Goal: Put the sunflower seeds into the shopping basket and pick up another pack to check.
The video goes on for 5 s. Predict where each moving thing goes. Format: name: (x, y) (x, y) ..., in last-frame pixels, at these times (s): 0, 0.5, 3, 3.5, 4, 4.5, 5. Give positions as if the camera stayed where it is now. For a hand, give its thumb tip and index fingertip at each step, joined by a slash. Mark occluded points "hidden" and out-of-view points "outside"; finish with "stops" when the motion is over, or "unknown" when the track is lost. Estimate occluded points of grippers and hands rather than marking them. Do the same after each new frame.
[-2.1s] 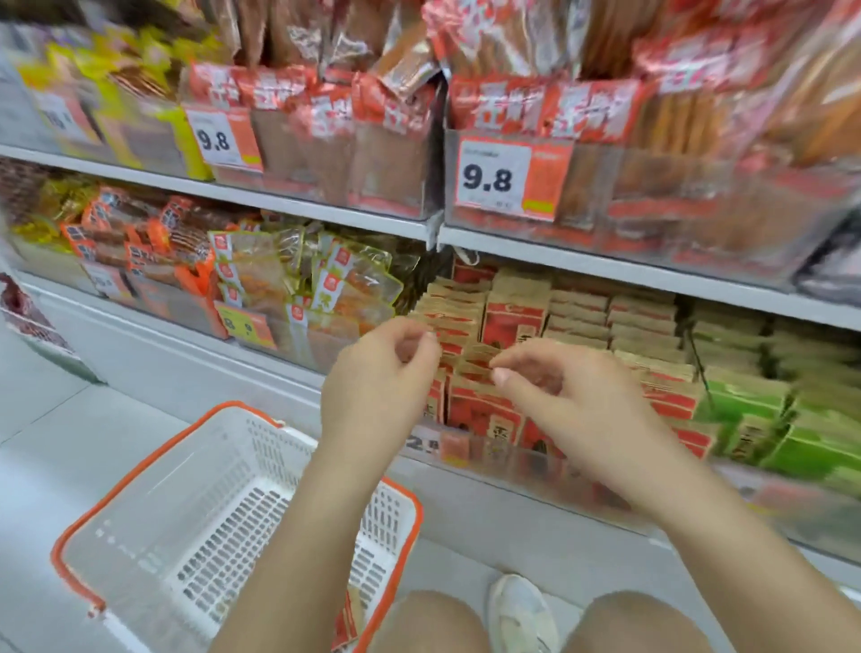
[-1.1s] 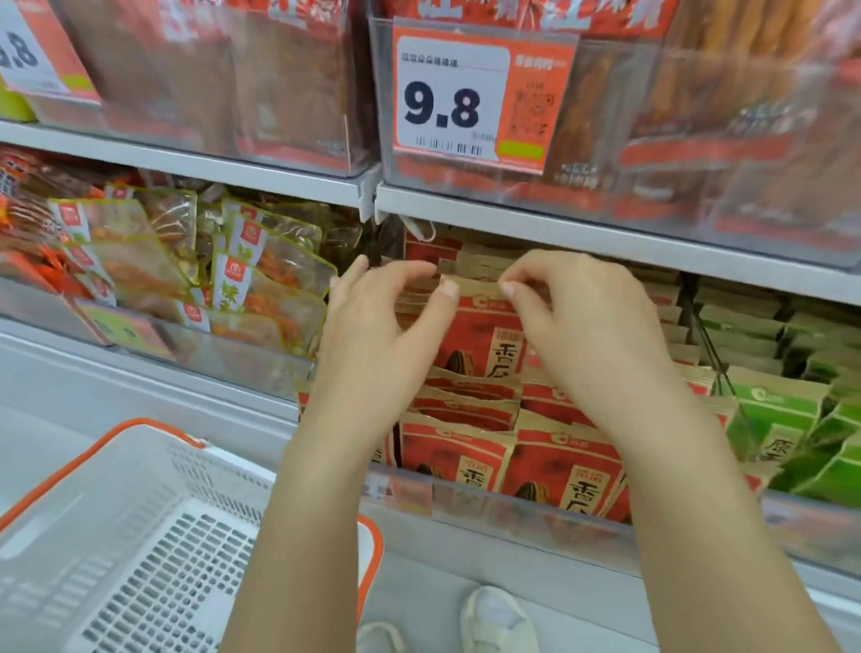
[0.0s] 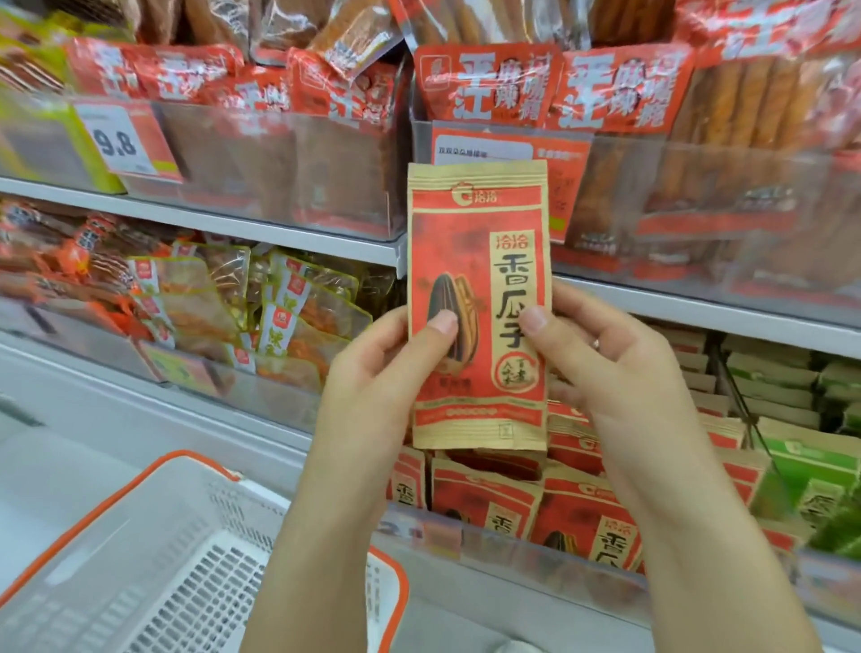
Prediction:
red sunflower seed pack: (479, 307) (540, 326) (396, 300) (436, 337) (377, 332) (375, 328) (406, 317)
left hand: (462, 321)/(474, 310) (563, 383)/(496, 299) (450, 340)/(441, 327) unknown
right hand: (533, 317)/(507, 276) (581, 356)/(565, 312) (515, 381)/(490, 368) (553, 371)/(541, 376) (562, 354)/(527, 330) (511, 370)/(501, 370) (545, 353)/(531, 376)

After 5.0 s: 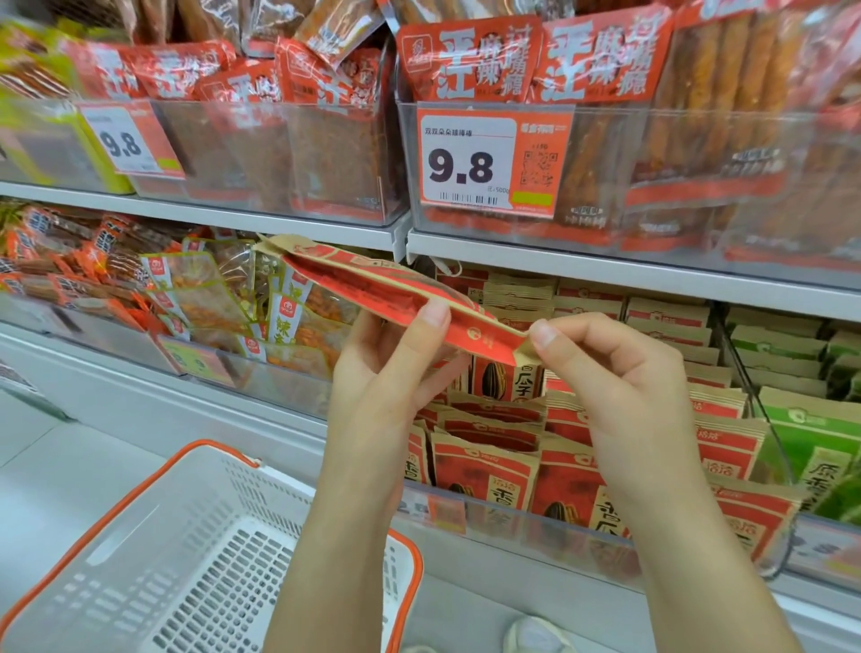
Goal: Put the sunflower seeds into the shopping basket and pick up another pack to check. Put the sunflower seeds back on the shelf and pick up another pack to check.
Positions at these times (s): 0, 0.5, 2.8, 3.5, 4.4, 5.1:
red sunflower seed pack: (397, 296) (468, 340) (502, 341) (547, 237) (518, 340) (508, 370)
left hand: (439, 311)/(440, 293) (488, 363)/(460, 287) (464, 345)/(501, 332) (473, 316)/(461, 252) (475, 373)/(479, 362) (472, 356)/(477, 349)
right hand: (531, 326)/(516, 347) (595, 286)/(559, 292) (556, 326)/(535, 319) (553, 263)/(553, 239) (529, 334)/(529, 337) (517, 365)/(515, 348)

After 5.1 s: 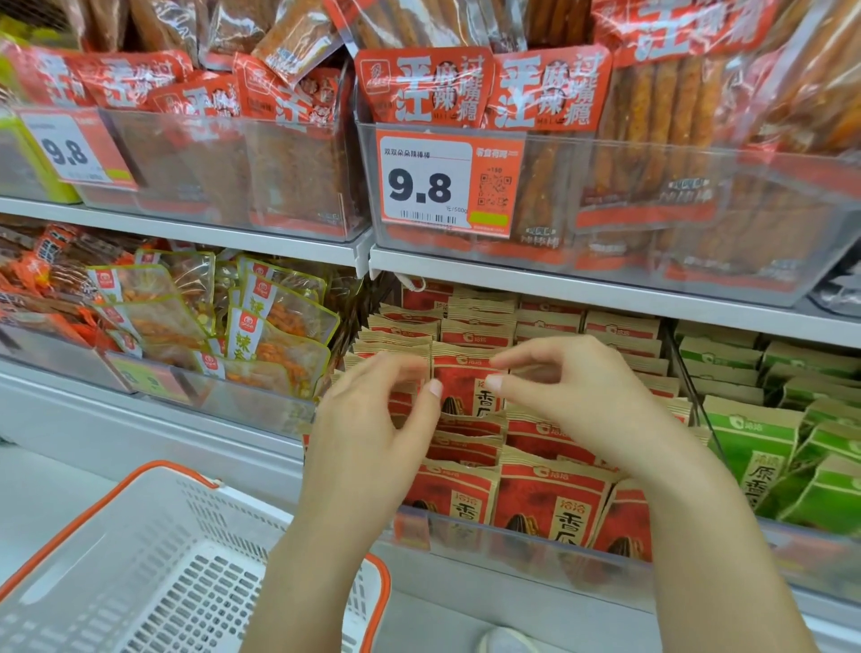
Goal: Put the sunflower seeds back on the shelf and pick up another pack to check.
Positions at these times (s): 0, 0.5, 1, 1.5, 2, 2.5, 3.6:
red sunflower seed pack: (470, 384) (469, 405) stops
red sunflower seed pack: (470, 425) (470, 425) (468, 390) (525, 297) (481, 400) (443, 347) (432, 347)
left hand: (433, 371)/(438, 363) (391, 361)/(400, 343) (387, 361)/(398, 347) (390, 334)/(420, 329) (461, 381)/(482, 377) (423, 354)/(451, 334) (502, 405)/(379, 269)
right hand: (477, 379)/(476, 362) (478, 376)/(469, 386) (490, 348)/(482, 355) (617, 257)/(616, 255) (504, 313)/(484, 315) (509, 363)/(480, 339) (461, 379)/(480, 352)

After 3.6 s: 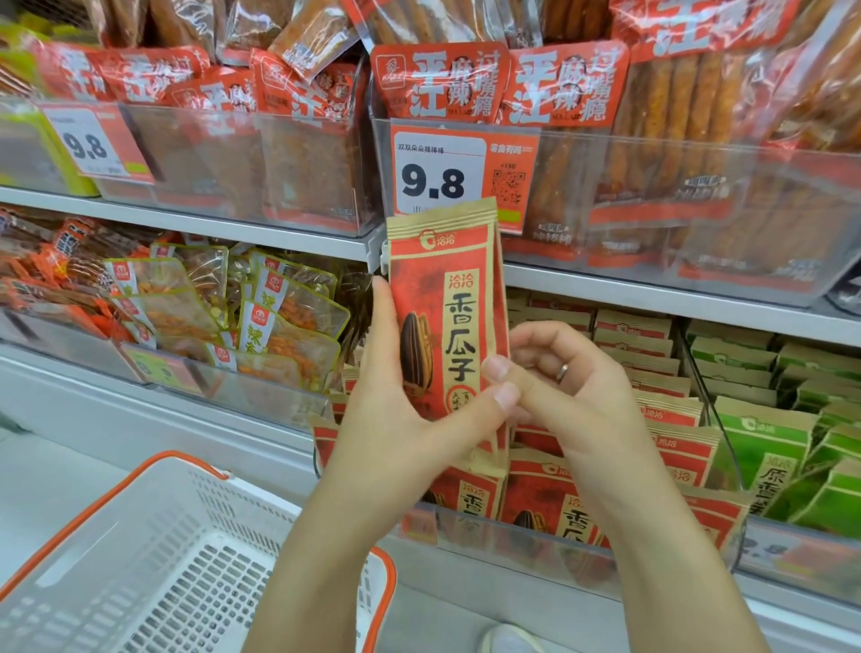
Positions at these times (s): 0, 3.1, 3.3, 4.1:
red sunflower seed pack: (449, 337) hidden (354, 303) (377, 270)

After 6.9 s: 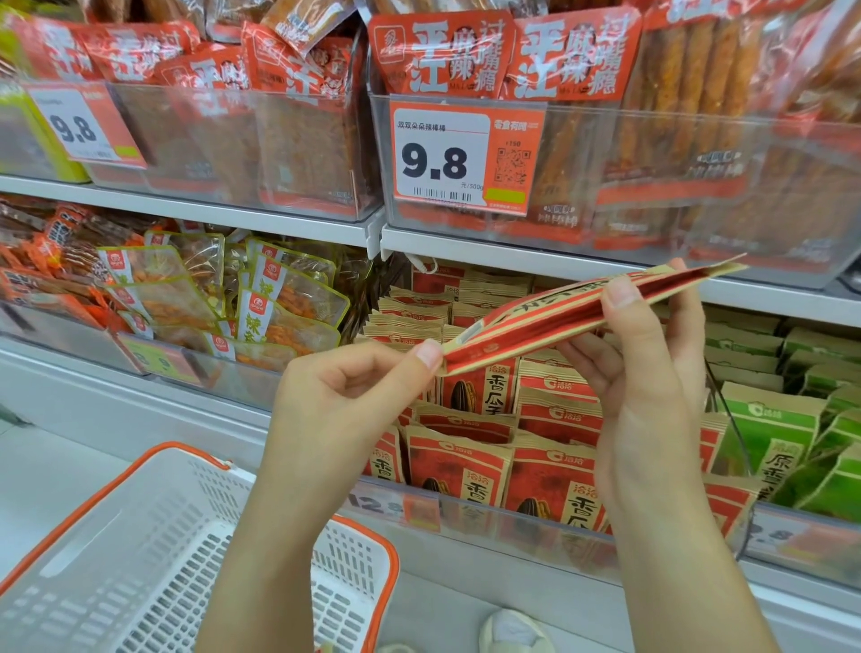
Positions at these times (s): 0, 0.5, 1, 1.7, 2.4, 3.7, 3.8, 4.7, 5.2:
red sunflower seed pack: (572, 312) (563, 315) (554, 317) (546, 276) (475, 385) hidden hidden hidden (475, 412)
red sunflower seed pack: (464, 425) (464, 425) (464, 425) (464, 425) (464, 425) (562, 340) (530, 375) (446, 346) (461, 368)

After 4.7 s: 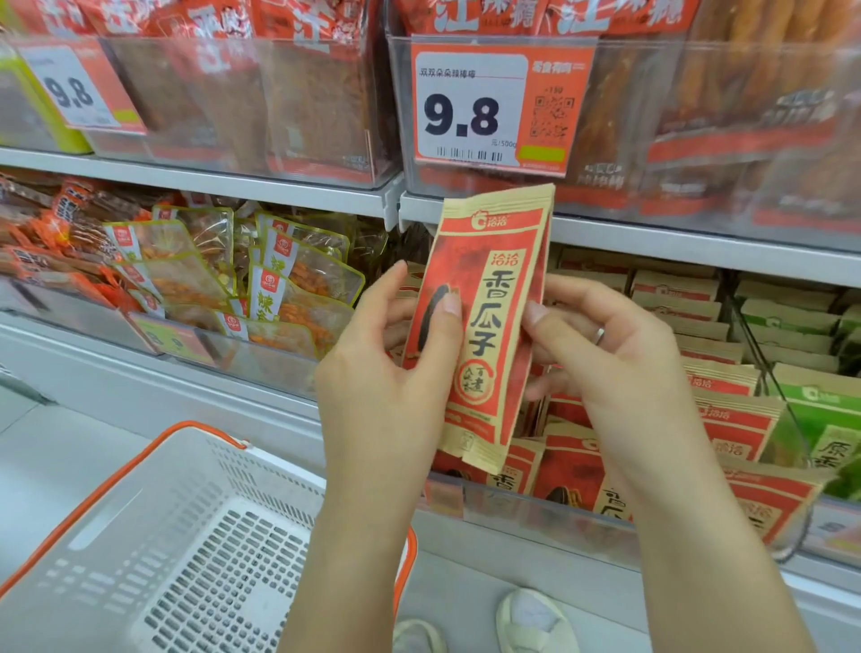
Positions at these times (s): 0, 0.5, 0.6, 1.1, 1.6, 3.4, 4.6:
red sunflower seed pack: (478, 323) (498, 348) (495, 351) (492, 353) (340, 273) (399, 271) (487, 308)
left hand: (457, 291)/(422, 258) (498, 373)/(465, 286) (506, 377)/(471, 289) (489, 370)/(473, 289) (362, 282)/(360, 267) (417, 306)/(409, 265) (476, 353)/(457, 268)
right hand: (519, 306)/(509, 276) (590, 264)/(546, 265) (579, 274)/(545, 268) (578, 275)/(549, 276) (479, 329)/(453, 329) (508, 318)/(480, 305) (552, 265)/(521, 270)

